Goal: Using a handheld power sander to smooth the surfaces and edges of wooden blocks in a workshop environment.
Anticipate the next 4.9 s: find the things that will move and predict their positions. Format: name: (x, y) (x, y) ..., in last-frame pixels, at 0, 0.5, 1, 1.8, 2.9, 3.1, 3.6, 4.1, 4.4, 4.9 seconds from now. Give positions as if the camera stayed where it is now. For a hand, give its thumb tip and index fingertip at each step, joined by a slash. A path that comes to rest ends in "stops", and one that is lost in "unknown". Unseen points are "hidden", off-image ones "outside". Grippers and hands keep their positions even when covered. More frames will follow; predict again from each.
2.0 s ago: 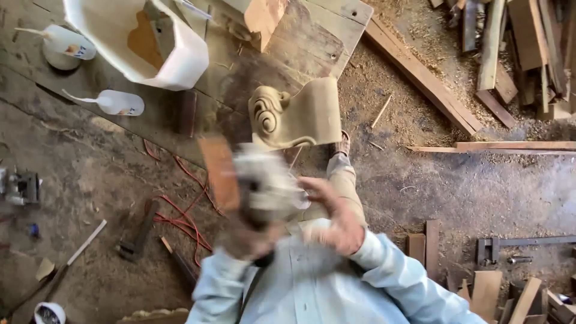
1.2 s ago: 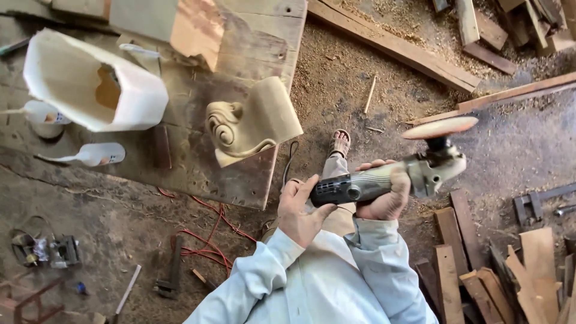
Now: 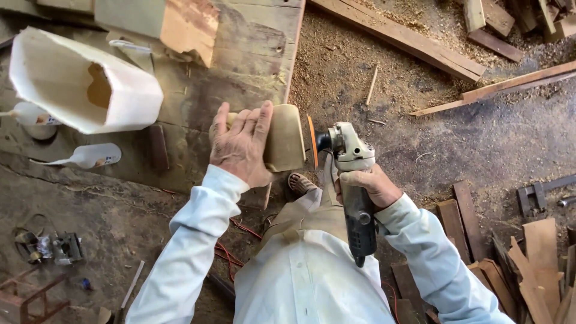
handheld power sander with orange disc: (354, 180) (352, 191) (351, 170) (348, 188) (349, 181) (347, 194) (349, 202) (346, 179) (346, 168) (350, 206)
left hand: (269, 164)/(269, 100) (270, 160)/(273, 104) (281, 159)/(280, 108) (266, 157)/(275, 109) (270, 153)/(276, 111) (268, 153)/(274, 108) (266, 153)/(274, 107) (271, 162)/(275, 105) (272, 157)/(276, 108) (263, 129)/(273, 105)
right hand: (338, 178)/(339, 175) (336, 194)/(335, 193) (329, 201)/(327, 193) (331, 194)/(328, 192) (329, 188)/(329, 184) (330, 202)/(330, 199) (331, 210)/(331, 207) (328, 187)/(326, 181) (327, 174)/(324, 168) (331, 214)/(331, 209)

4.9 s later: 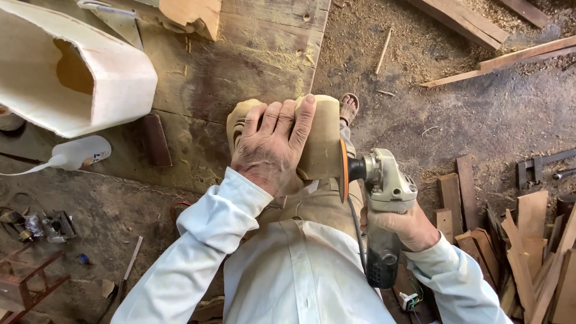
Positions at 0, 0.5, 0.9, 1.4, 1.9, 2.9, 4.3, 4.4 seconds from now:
handheld power sander with orange disc: (388, 210) (384, 190) (388, 169) (375, 189) (368, 184) (401, 192) (360, 219) (359, 221)
left hand: (294, 126)/(311, 98) (307, 155)/(312, 96) (295, 138)/(308, 100) (301, 163)/(314, 97) (312, 158)/(310, 97) (304, 155)/(307, 87) (307, 111)/(299, 105) (306, 112)/(299, 106)
right hand: (366, 218)/(365, 212) (364, 197)/(359, 188) (368, 175)/(365, 153) (358, 194)/(358, 189) (353, 182)/(353, 187) (385, 194)/(381, 186) (342, 219)/(345, 213) (341, 221)/(341, 216)

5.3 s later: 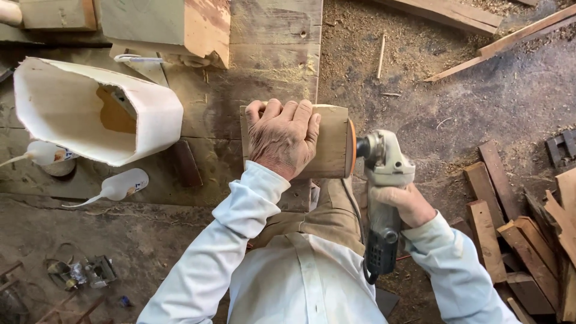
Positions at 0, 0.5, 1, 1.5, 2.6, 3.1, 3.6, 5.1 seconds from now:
handheld power sander with orange disc: (387, 191) (387, 188) (387, 187) (381, 209) (381, 187) (384, 180) (379, 206) (381, 169)
right hand: (365, 199)/(366, 182) (364, 201)/(365, 191) (362, 200)/(364, 193) (366, 206)/(364, 204) (365, 188)/(364, 186) (365, 187)/(363, 186) (362, 203)/(360, 200) (364, 174)/(363, 173)

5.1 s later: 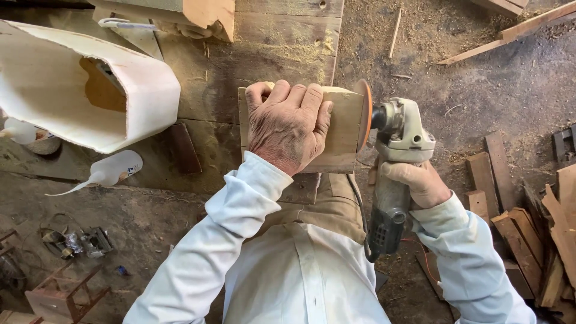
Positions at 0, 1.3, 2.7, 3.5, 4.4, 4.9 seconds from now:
handheld power sander with orange disc: (399, 168) (388, 208) (452, 222) (398, 190) (400, 183) (405, 170)
carved wooden block: (301, 129) (299, 131) (311, 140) (305, 122) stops
left hand: (328, 101)/(317, 101) (327, 100)/(315, 102) (303, 177)/(326, 94) (320, 97)/(310, 85) (325, 96)/(311, 93) (325, 94)/(310, 87)
right hand: (380, 173)/(377, 171) (368, 210)/(365, 208) (440, 220)/(434, 205) (380, 189)/(381, 186) (376, 193)/(374, 183) (388, 173)/(380, 168)

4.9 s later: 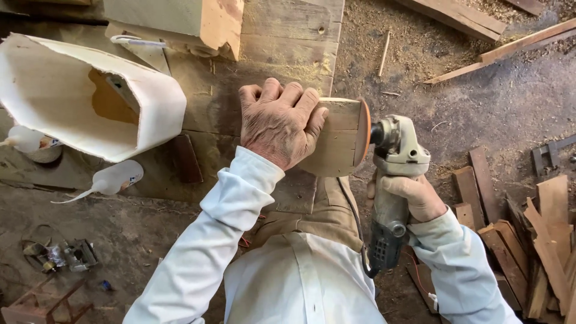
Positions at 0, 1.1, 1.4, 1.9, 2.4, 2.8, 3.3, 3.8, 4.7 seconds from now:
handheld power sander with orange disc: (397, 180) (380, 212) (384, 209) (385, 209) (385, 201) (388, 187) (393, 175) (384, 193) (374, 194)
right hand: (381, 183)/(374, 178) (364, 211)/(362, 208) (370, 211)/(364, 206) (367, 207)/(366, 203) (369, 198)/(368, 196) (370, 184)/(371, 177) (376, 176)/(372, 173) (367, 190)/(366, 183) (360, 193)/(357, 190)

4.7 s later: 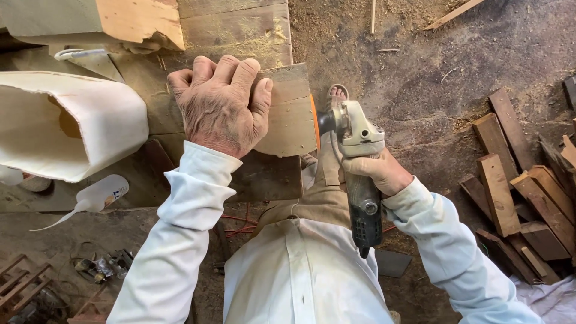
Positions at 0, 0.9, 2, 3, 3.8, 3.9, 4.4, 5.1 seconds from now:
handheld power sander with orange disc: (362, 167) (349, 147) (352, 163) (346, 168) (344, 162) (343, 159) (345, 152) (346, 153)
carved wooden block: (256, 112) (256, 111) (268, 124) stops
left hand: (266, 77)/(255, 71) (262, 81)/(250, 83) (274, 102)/(266, 92) (273, 100)/(266, 90) stops
right hand: (346, 168)/(343, 164) (335, 146)/(332, 151) (336, 160)/(337, 154) (326, 164)/(329, 162) (327, 159)/(329, 157) (325, 155)/(327, 154) (326, 151)/(327, 149) (327, 151)/(328, 145)

